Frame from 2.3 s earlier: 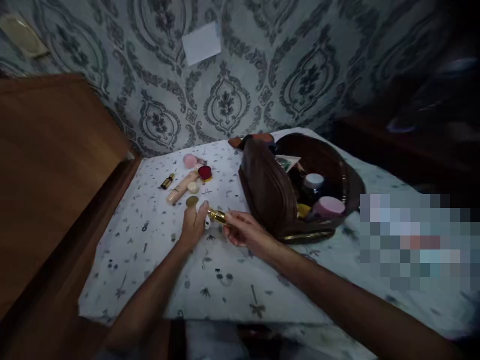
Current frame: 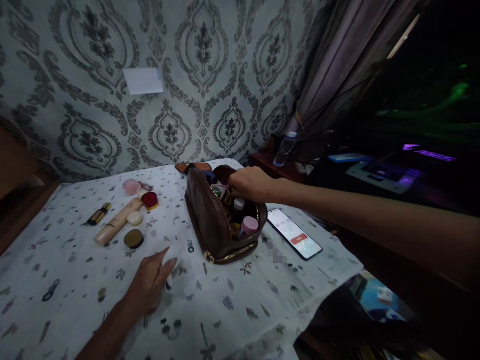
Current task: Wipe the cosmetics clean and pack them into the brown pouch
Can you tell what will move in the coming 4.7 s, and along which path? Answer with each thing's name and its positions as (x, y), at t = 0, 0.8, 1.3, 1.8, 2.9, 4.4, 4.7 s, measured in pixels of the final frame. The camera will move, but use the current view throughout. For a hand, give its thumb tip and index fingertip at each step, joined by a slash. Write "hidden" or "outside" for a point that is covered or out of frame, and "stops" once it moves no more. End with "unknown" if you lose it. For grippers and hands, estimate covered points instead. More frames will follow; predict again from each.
foundation tube with black band and gold cap: (99, 214) (99, 214) (99, 214) (96, 210) (149, 279) (142, 264) (145, 248)
white wipe: (170, 260) (171, 261) (165, 253) hidden (143, 252) hidden (137, 255)
left hand: (176, 257)/(174, 271) (180, 258)/(173, 273) (172, 249)/(169, 262) (94, 207)/(96, 211) (147, 250)/(146, 243) unknown
right hand: (234, 189)/(231, 186) (234, 192)/(219, 179) (184, 255)/(174, 249) (145, 256)/(146, 250) (138, 263)/(144, 270) (136, 284)/(143, 274) (140, 267)/(142, 255)

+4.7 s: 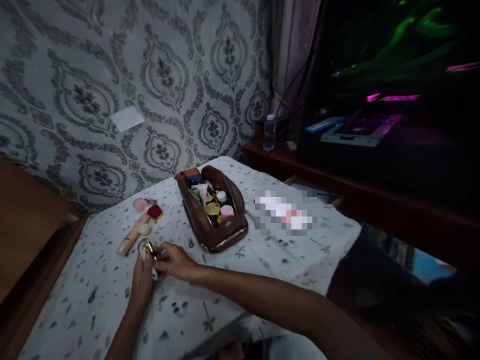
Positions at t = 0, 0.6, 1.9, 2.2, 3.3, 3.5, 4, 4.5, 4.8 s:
foundation tube with black band and gold cap: (152, 251) (161, 244) (185, 242) (242, 239) (246, 212) (237, 200) (209, 207) (218, 194) (215, 212)
white wipe: (146, 257) (153, 253) (158, 255) (170, 252) (215, 244) (214, 244) hidden hidden hidden
left hand: (152, 250)/(156, 244) (167, 256)/(162, 250) (165, 251)/(171, 249) (205, 240)/(214, 220) (212, 239)/(216, 223) (210, 239)/(214, 223) (206, 241)/(215, 225) (204, 241)/(214, 224) (206, 242)/(216, 230)
right hand: (150, 266)/(152, 257) (155, 250)/(159, 246) (174, 250)/(177, 243) (230, 248)/(227, 238) (235, 220)/(227, 209) (222, 213)/(219, 209) (207, 212)/(213, 208) (207, 202)/(215, 198) (212, 221)/(212, 214)

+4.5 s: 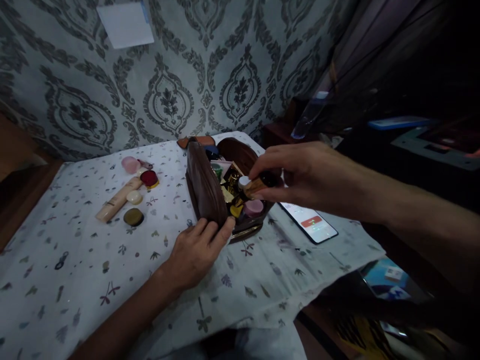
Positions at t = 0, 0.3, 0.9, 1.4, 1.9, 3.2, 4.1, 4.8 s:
foundation tube with black band and gold cap: (263, 183) (240, 203) (237, 210) (234, 215) (234, 215) (234, 215) (234, 215) hidden
pink lip gloss tube: (145, 164) (145, 164) (145, 164) (145, 164) (145, 164) hidden (140, 238) (143, 258)
white wipe: hidden hidden hidden (206, 247) (125, 208) hidden hidden (121, 266)
left hand: (213, 233)/(231, 216) (215, 236)/(232, 225) (216, 240)/(227, 234) (202, 248)/(211, 237) (124, 211)/(130, 204) (150, 166)/(148, 161) (123, 245)/(141, 235) (122, 271)/(118, 245)
right hand: (244, 192)/(252, 188) (233, 214)/(237, 206) (238, 218)/(253, 231) (260, 210)/(251, 220) (168, 265)/(178, 277) (143, 255)/(153, 257) (147, 256)/(147, 234) (139, 267)/(143, 255)

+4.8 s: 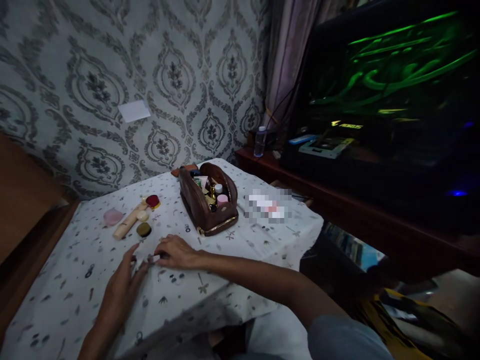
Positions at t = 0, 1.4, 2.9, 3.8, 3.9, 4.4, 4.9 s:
white wipe: (140, 261) (149, 265) (142, 273) (139, 272) (157, 264) (138, 275) (133, 284)
left hand: (142, 261)/(137, 248) (140, 273)/(152, 260) (133, 280)/(142, 262) (129, 282)/(140, 262) (146, 276)/(154, 259) (127, 288)/(136, 266) (119, 293)/(131, 273)

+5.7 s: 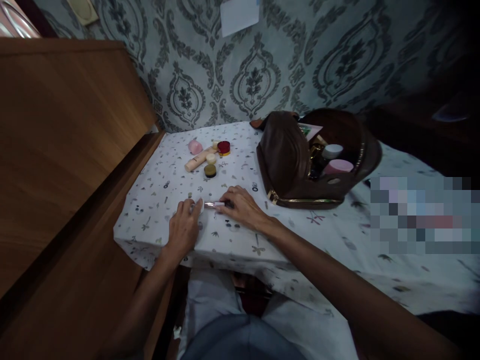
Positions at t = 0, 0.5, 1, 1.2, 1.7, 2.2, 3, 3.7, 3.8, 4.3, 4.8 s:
pink lip gloss tube: (217, 204) (218, 204) (218, 206) (215, 206) (225, 209) (215, 208) (213, 209) (215, 199) (217, 198) (227, 201) (233, 192)
white wipe: (201, 209) (204, 207) (203, 211) (198, 213) (220, 210) (195, 213) (197, 213) (197, 204) (200, 205) (213, 205) (214, 194)
left hand: (189, 215)/(201, 200) (195, 211)/(206, 198) (193, 215)/(203, 201) (187, 218)/(197, 204) (215, 216)/(223, 203) (184, 219)/(197, 208) (188, 217)/(199, 207) (193, 212)/(201, 197) (197, 214)/(206, 199) (208, 210)/(219, 199) (211, 198)/(220, 190)
right hand: (216, 208)/(219, 204) (219, 209)/(218, 203) (216, 210)/(216, 205) (216, 209)/(219, 208) (222, 210)/(214, 201) (218, 212)/(215, 208) (215, 212)/(209, 204) (213, 200)/(213, 199) (213, 200)/(215, 196) (223, 203)/(222, 202) (220, 196)/(222, 193)

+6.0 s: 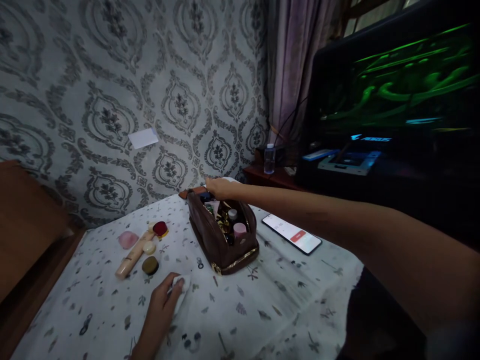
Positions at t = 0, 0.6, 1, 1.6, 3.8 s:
round pink compact: (127, 239) (127, 239) (127, 239) (127, 239) (165, 272)
white wipe: (179, 284) (182, 284) (182, 284) (173, 276) (151, 281)
left hand: (185, 278)/(183, 290) (185, 281)/(184, 290) (186, 280)/(185, 289) (178, 278)/(182, 280) (151, 269)/(150, 266)

